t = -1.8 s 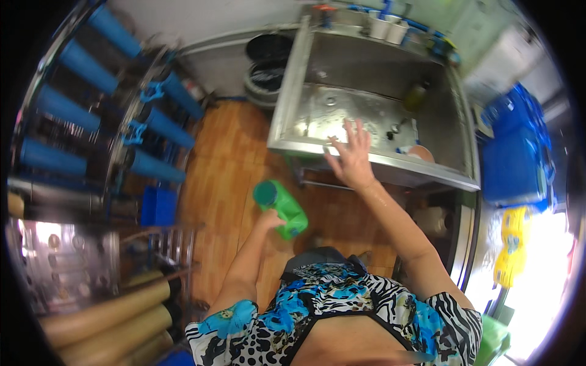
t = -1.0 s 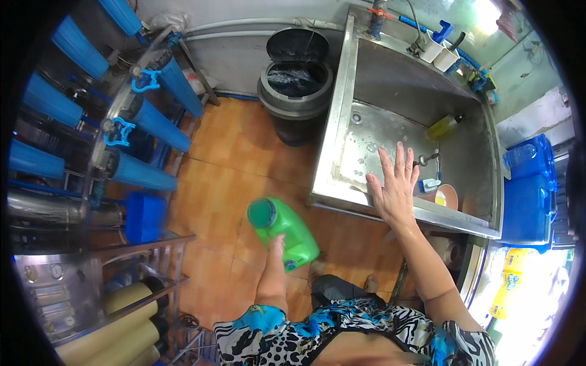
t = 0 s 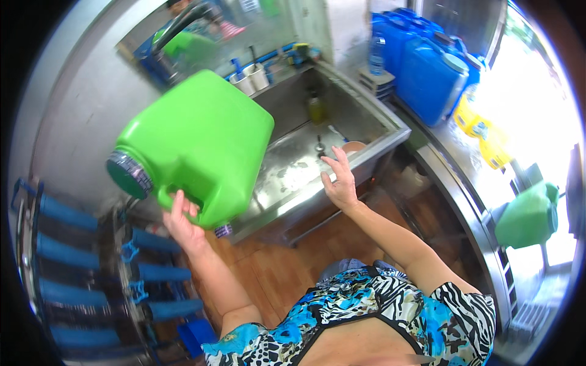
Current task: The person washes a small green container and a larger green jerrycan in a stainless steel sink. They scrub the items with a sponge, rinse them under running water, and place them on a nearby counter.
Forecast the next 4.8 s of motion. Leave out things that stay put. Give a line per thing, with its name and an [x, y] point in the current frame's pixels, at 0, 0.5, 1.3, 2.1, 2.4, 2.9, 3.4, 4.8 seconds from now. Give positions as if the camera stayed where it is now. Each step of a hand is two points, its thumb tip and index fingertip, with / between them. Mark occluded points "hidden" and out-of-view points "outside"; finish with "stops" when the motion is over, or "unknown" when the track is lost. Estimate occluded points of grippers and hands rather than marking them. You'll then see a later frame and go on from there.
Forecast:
green plastic jerrycan: [197, 146] [279, 151] [319, 135] stops
green plastic jerrycan: [527, 217] [527, 217] [535, 216] [545, 204] [546, 208] [546, 207] [546, 203] [539, 214]
green screw lid with dark seal: [129, 175] [261, 124] [313, 109] stops
green screw lid: [552, 217] [552, 217] [555, 212] [567, 198] [562, 229] [521, 260] stops
small dark spout cap: [223, 230] [267, 178] hidden hidden hidden hidden hidden hidden
left hand: [181, 193]/[176, 196] [270, 143]/[266, 143] [515, 208]/[526, 182] [538, 223]/[545, 192] [544, 228]/[553, 196] [546, 231]/[554, 200] [547, 229]/[553, 199] [468, 246]/[461, 223]
right hand: [325, 174]/[325, 158] [480, 189]/[487, 180] [539, 217]/[548, 197] [559, 210]/[558, 199] [561, 236]/[561, 232] [519, 240]/[517, 239] [539, 215]/[526, 217] [487, 231]/[486, 226]

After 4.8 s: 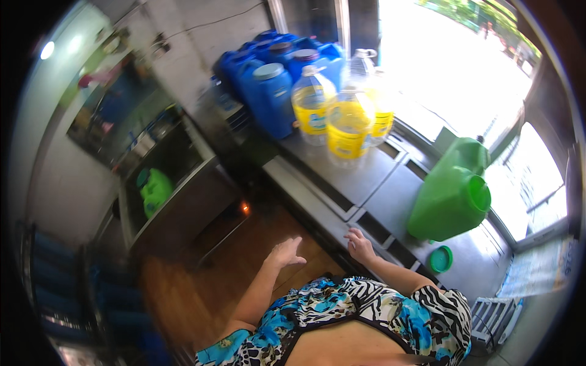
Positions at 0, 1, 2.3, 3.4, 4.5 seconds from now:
green plastic jerrycan: [157, 192] [157, 192] [147, 206] [154, 207] [154, 210]
small dark spout cap: hidden [159, 218] hidden [139, 221] [139, 222]
left hand: [303, 263]/[298, 240] [173, 237]/[165, 233] [150, 225]/[147, 217] [148, 228]/[144, 225] [142, 222]/[145, 231]
right hand: [350, 242]/[347, 237] [184, 209]/[184, 206] [158, 200]/[154, 191] [160, 197]/[161, 184] [158, 195]/[164, 179]

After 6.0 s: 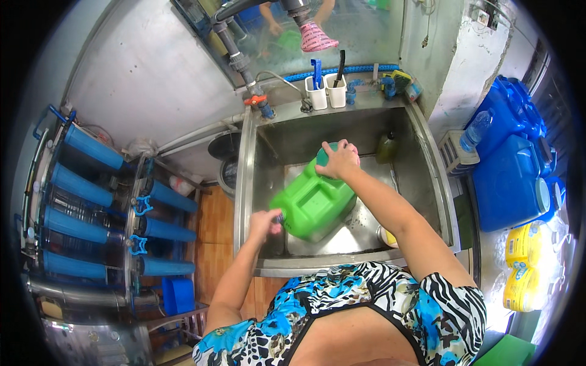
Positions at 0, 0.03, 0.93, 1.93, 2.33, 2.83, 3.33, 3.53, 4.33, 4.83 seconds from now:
green plastic jerrycan: [313, 200] [313, 200] [318, 200] [321, 204] [316, 206] [316, 206] [316, 206] [316, 206] [325, 169] [329, 176]
green screw lid with dark seal: [330, 156] [330, 155] [335, 165] [333, 168] [331, 159] [376, 110] [373, 102] stops
left hand: [276, 211]/[275, 213] [273, 209]/[275, 213] [304, 178]/[297, 178] [305, 182]/[297, 182] [324, 162]/[315, 155] [278, 137]/[268, 126] [250, 98]/[255, 103] [292, 141]/[293, 158] [328, 150]/[339, 154] [323, 156]/[325, 177]
right hand: [318, 169]/[328, 143] [318, 168]/[328, 143] [322, 172]/[328, 148] [333, 186]/[311, 158] [345, 140]/[331, 146] [383, 117]/[382, 119] [370, 110]/[386, 115] [345, 120]/[351, 120] [325, 166]/[328, 172] [383, 227]/[387, 228]

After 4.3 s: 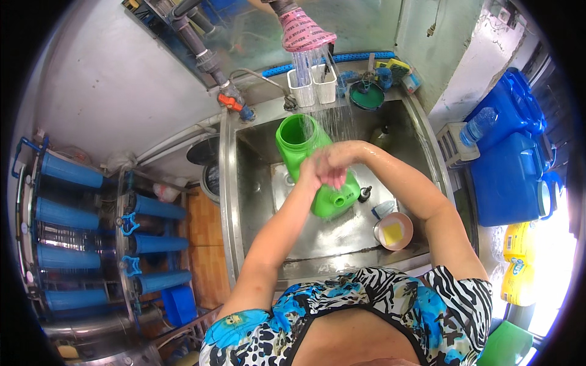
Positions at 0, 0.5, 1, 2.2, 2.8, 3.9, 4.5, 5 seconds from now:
green plastic jerrycan: [317, 168] [321, 176] [317, 184] [320, 181] [320, 174] [319, 177] [321, 175] [317, 200]
yellow sponge: [392, 233] [392, 233] [390, 234] [311, 164] [301, 213] [293, 172] [327, 200] [353, 142]
left hand: [319, 149]/[331, 153] [314, 157]/[318, 180] [237, 115]/[263, 115] [270, 187]/[281, 182] [270, 185]/[279, 180] [312, 193]/[276, 172] [309, 187]/[297, 165] [299, 203]/[301, 191]
right hand: [318, 173]/[321, 178] [381, 226]/[385, 227] [397, 249]/[397, 247] [316, 181]/[302, 174] [314, 230]/[301, 232] [317, 215]/[294, 184] [326, 215]/[316, 208] [356, 146]/[349, 135]

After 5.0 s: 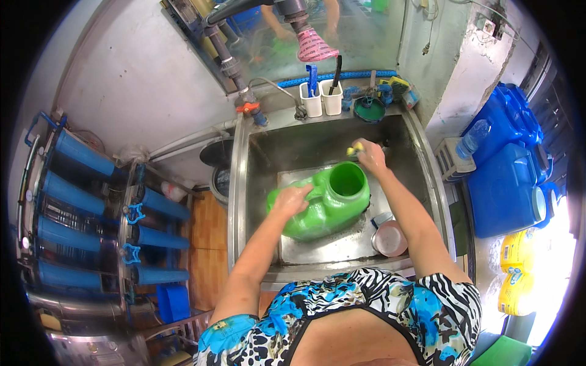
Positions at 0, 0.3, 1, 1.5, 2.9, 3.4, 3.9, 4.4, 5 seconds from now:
green plastic jerrycan: [320, 203] [321, 212] [313, 193] [321, 208] [299, 190] [305, 204] [306, 203] [304, 205] [304, 211]
yellow sponge: [355, 148] [321, 189] [334, 186] [314, 187] [338, 199] [388, 244] [335, 218] [348, 205] [351, 215]
left hand: [304, 202]/[306, 191] [303, 205]/[306, 199] [304, 195]/[301, 189] [310, 207]/[307, 198] [303, 178]/[297, 185] [281, 211]/[278, 210] [275, 211]/[263, 202] [275, 215]/[265, 205] [270, 219]/[261, 208]
right hand: [358, 153]/[353, 143] [326, 184]/[305, 168] [337, 176]/[353, 154] [319, 184]/[296, 179] [342, 200]/[337, 198] [395, 257]/[395, 255] [334, 225]/[331, 218] [345, 206]/[344, 200] [348, 211]/[351, 204]

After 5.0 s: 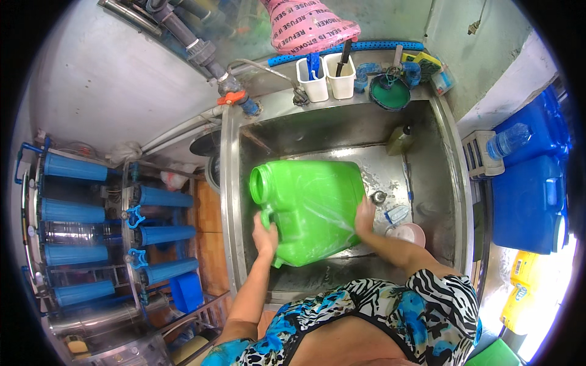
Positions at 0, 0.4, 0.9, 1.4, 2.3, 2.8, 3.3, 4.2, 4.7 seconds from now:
green plastic jerrycan: [309, 209] [310, 207] [313, 192] [313, 199] [317, 209] [317, 209] [317, 205] [331, 203] [324, 186]
yellow sponge: [363, 209] [328, 176] [314, 236] [335, 145] [376, 160] [367, 160] [370, 193] [357, 140] [333, 156]
left hand: [272, 223]/[261, 210] [271, 222]/[259, 205] [273, 205]/[263, 189] [285, 210]/[282, 205] [286, 245]/[283, 236] [286, 244]/[283, 235] [289, 244]/[287, 229] [329, 206]/[322, 211] [300, 180]/[299, 167]
right hand: [359, 205]/[363, 196] [322, 182]/[323, 167] [315, 248]/[306, 241] [323, 148]/[322, 135] [371, 153]/[366, 149] [362, 164]/[357, 156] [374, 185]/[370, 181] [362, 147]/[358, 140] [339, 159]/[331, 157]

